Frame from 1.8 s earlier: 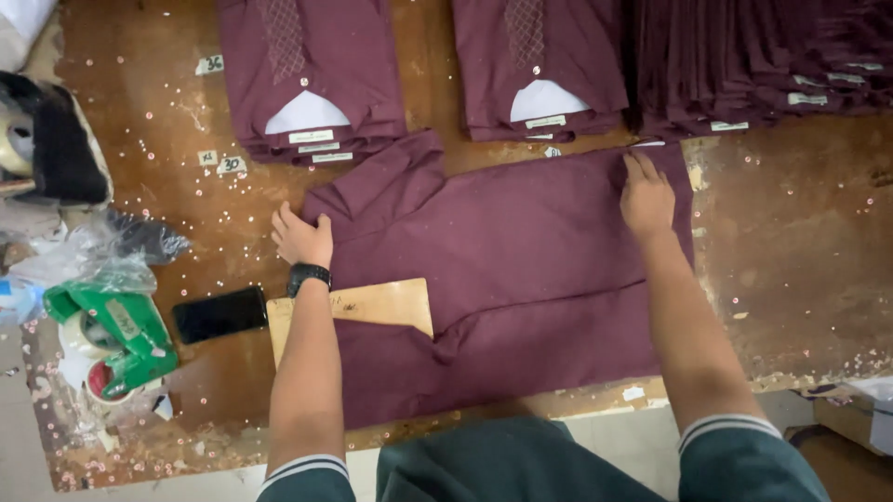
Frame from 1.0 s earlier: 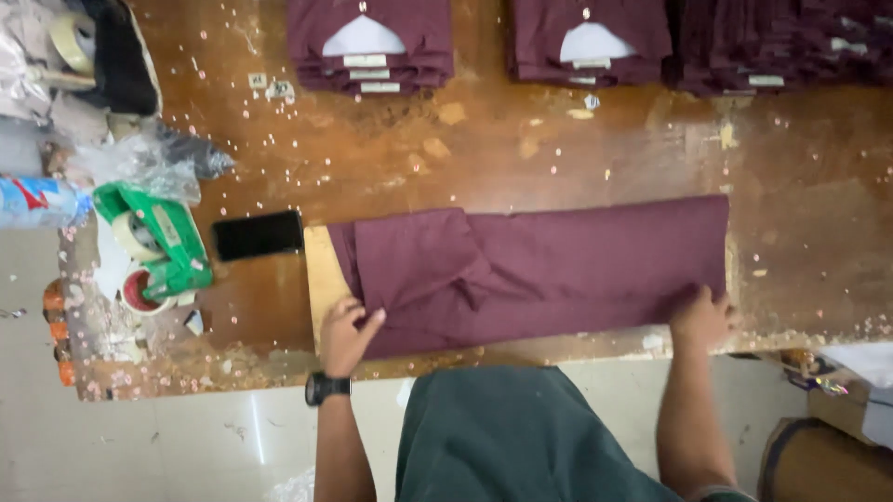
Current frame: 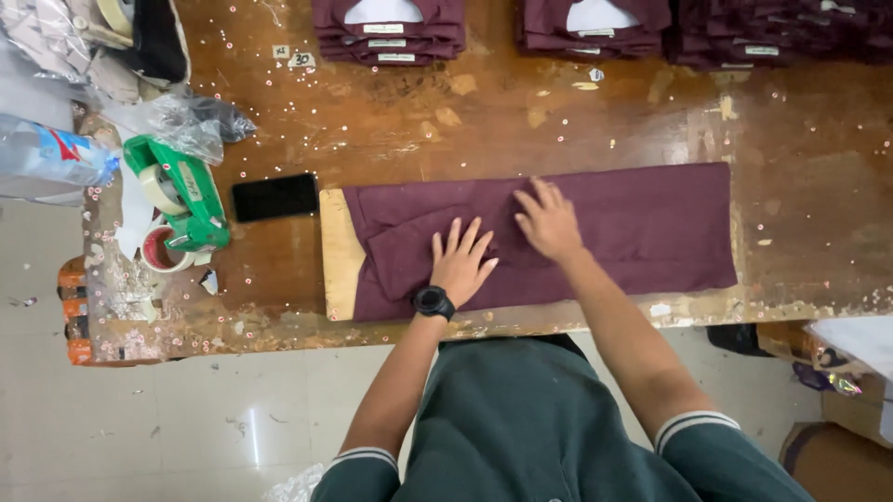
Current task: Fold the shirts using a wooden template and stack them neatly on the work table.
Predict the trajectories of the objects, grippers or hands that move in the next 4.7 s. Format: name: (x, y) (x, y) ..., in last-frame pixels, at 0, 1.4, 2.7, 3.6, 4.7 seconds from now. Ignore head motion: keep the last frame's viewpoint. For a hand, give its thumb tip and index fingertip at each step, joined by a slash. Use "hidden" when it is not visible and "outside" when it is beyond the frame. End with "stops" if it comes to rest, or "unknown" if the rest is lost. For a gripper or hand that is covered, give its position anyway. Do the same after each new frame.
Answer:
maroon shirt with patterned placket: (541, 240) (515, 240) (504, 253) (422, 266) (454, 266)
wooden folding template board: (339, 254) (339, 254) (339, 254) (339, 254) (535, 292)
left hand: (493, 261)/(490, 234) (703, 287)/(709, 255) (627, 310)/(605, 290) (433, 308)/(431, 311) (485, 356)/(477, 339)
right hand: (521, 216)/(519, 194) (702, 177)/(705, 170) (660, 236)/(636, 224) (376, 269)/(374, 263) (543, 223)/(517, 227)

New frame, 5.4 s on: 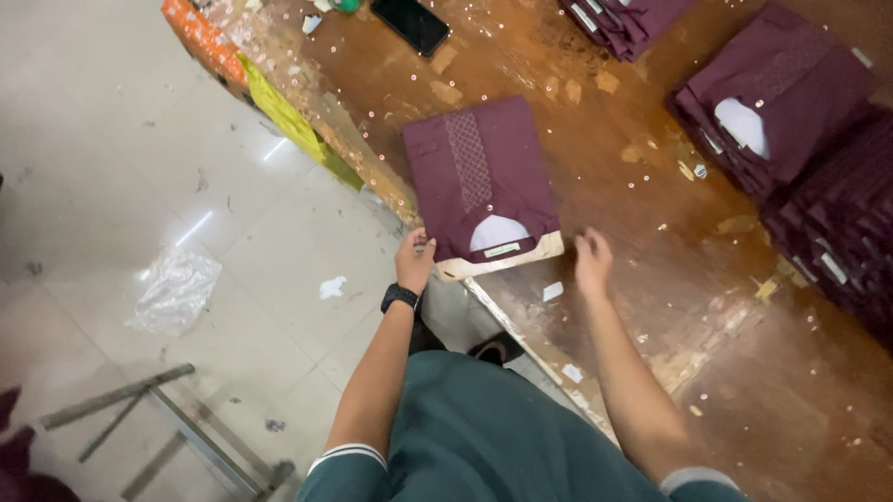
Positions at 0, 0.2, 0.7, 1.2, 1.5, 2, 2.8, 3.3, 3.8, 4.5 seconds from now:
maroon shirt with patterned placket: (479, 179) (480, 176) (481, 164) (484, 166) (485, 167) (497, 179) (547, 222) stops
wooden folding template board: (505, 261) (512, 266) (540, 324) (642, 289) (658, 250) stops
left hand: (432, 240)/(426, 232) (428, 231)/(427, 229) (435, 213)/(425, 209) (437, 215)/(428, 218) (434, 214)/(424, 217) (445, 199)/(436, 198) (494, 191)/(491, 186) stops
right hand: (580, 237)/(590, 228) (526, 279)/(522, 277) (551, 363)/(545, 363) (614, 332)/(625, 335) (561, 185)/(573, 176) (540, 208)/(542, 207) (559, 266)/(565, 265) stops

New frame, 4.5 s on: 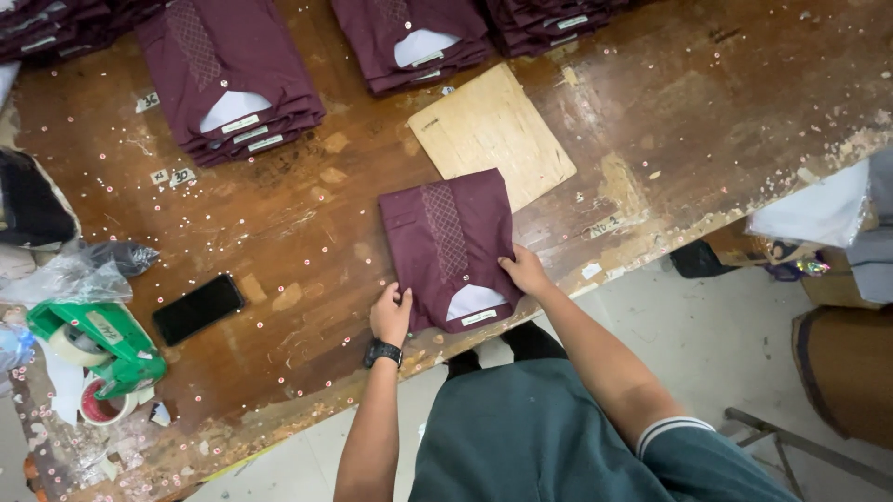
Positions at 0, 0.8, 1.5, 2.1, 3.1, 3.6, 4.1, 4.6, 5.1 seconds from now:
maroon shirt with patterned placket: (449, 248) (567, 228) (596, 168) (570, 178) (661, 152) outside outside outside outside
left hand: (408, 291)/(398, 287) (535, 273)/(527, 272) (554, 207)/(543, 204) (534, 217)/(524, 218) (610, 170)/(599, 167) outside outside outside outside
right hand: (499, 258)/(498, 250) (624, 229)/(617, 224) (650, 157)/(643, 148) (616, 180)/(618, 176) (713, 115)/(695, 111) outside outside outside outside

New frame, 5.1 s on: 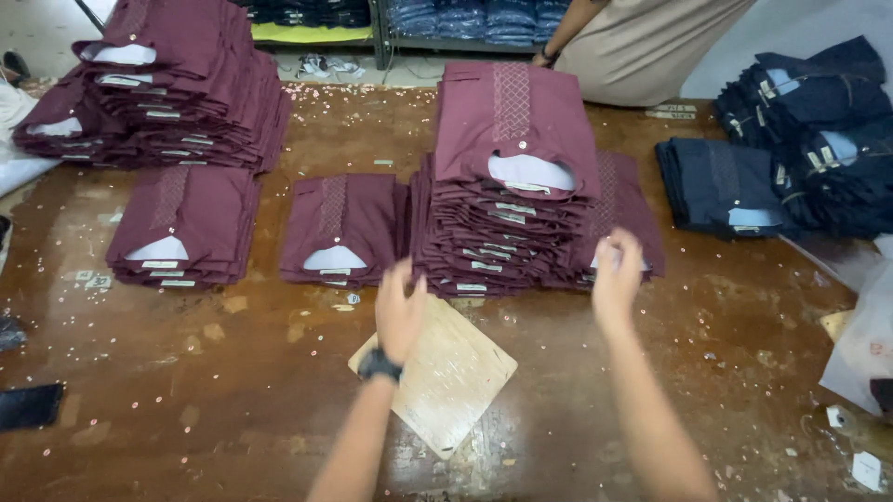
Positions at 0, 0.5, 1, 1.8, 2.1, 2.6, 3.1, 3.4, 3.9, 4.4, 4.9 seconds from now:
maroon shirt with patterned placket: (513, 125) (513, 125) (513, 125) (513, 125) (513, 125) (505, 122) (480, 113) (480, 121) (474, 122) (481, 119) (482, 121)
tall stack of folded maroon shirts: (500, 230) (500, 230) (500, 230) (500, 230) (500, 230) (498, 228) (482, 224) stops
left hand: (423, 278)/(414, 263) (419, 501)/(417, 467) outside/(410, 481) (395, 355)/(376, 330) (424, 228)/(403, 204) (440, 147)/(425, 130) (426, 151)/(413, 135) (429, 161)/(415, 144) (420, 161)/(403, 141) (416, 159)/(400, 142) (410, 164)/(393, 148)
right hand: (605, 245)/(610, 237) (450, 482)/(451, 467) (433, 497)/(439, 476) (630, 231)/(630, 217) (590, 138)/(575, 152) (567, 133)/(558, 146) unknown

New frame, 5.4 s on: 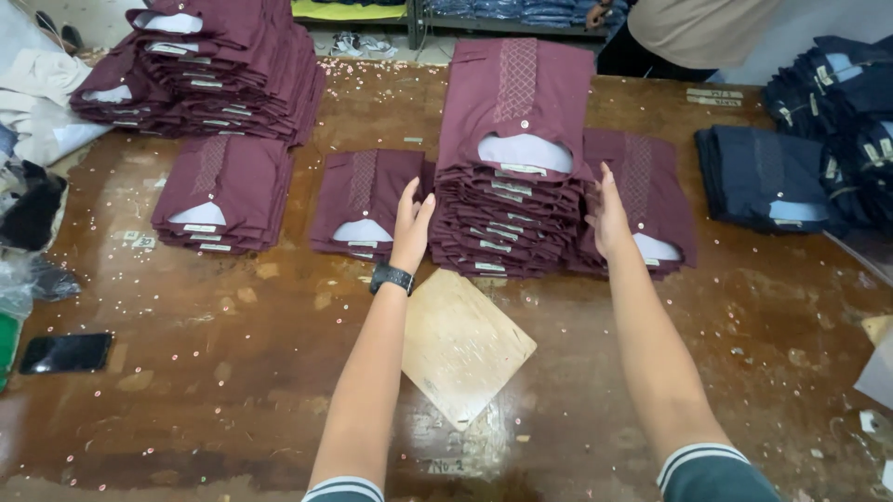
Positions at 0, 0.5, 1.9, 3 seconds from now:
left hand: (433, 195)/(417, 178) (416, 260)/(402, 241) outside outside
right hand: (611, 173)/(606, 163) (600, 232)/(601, 220) outside outside

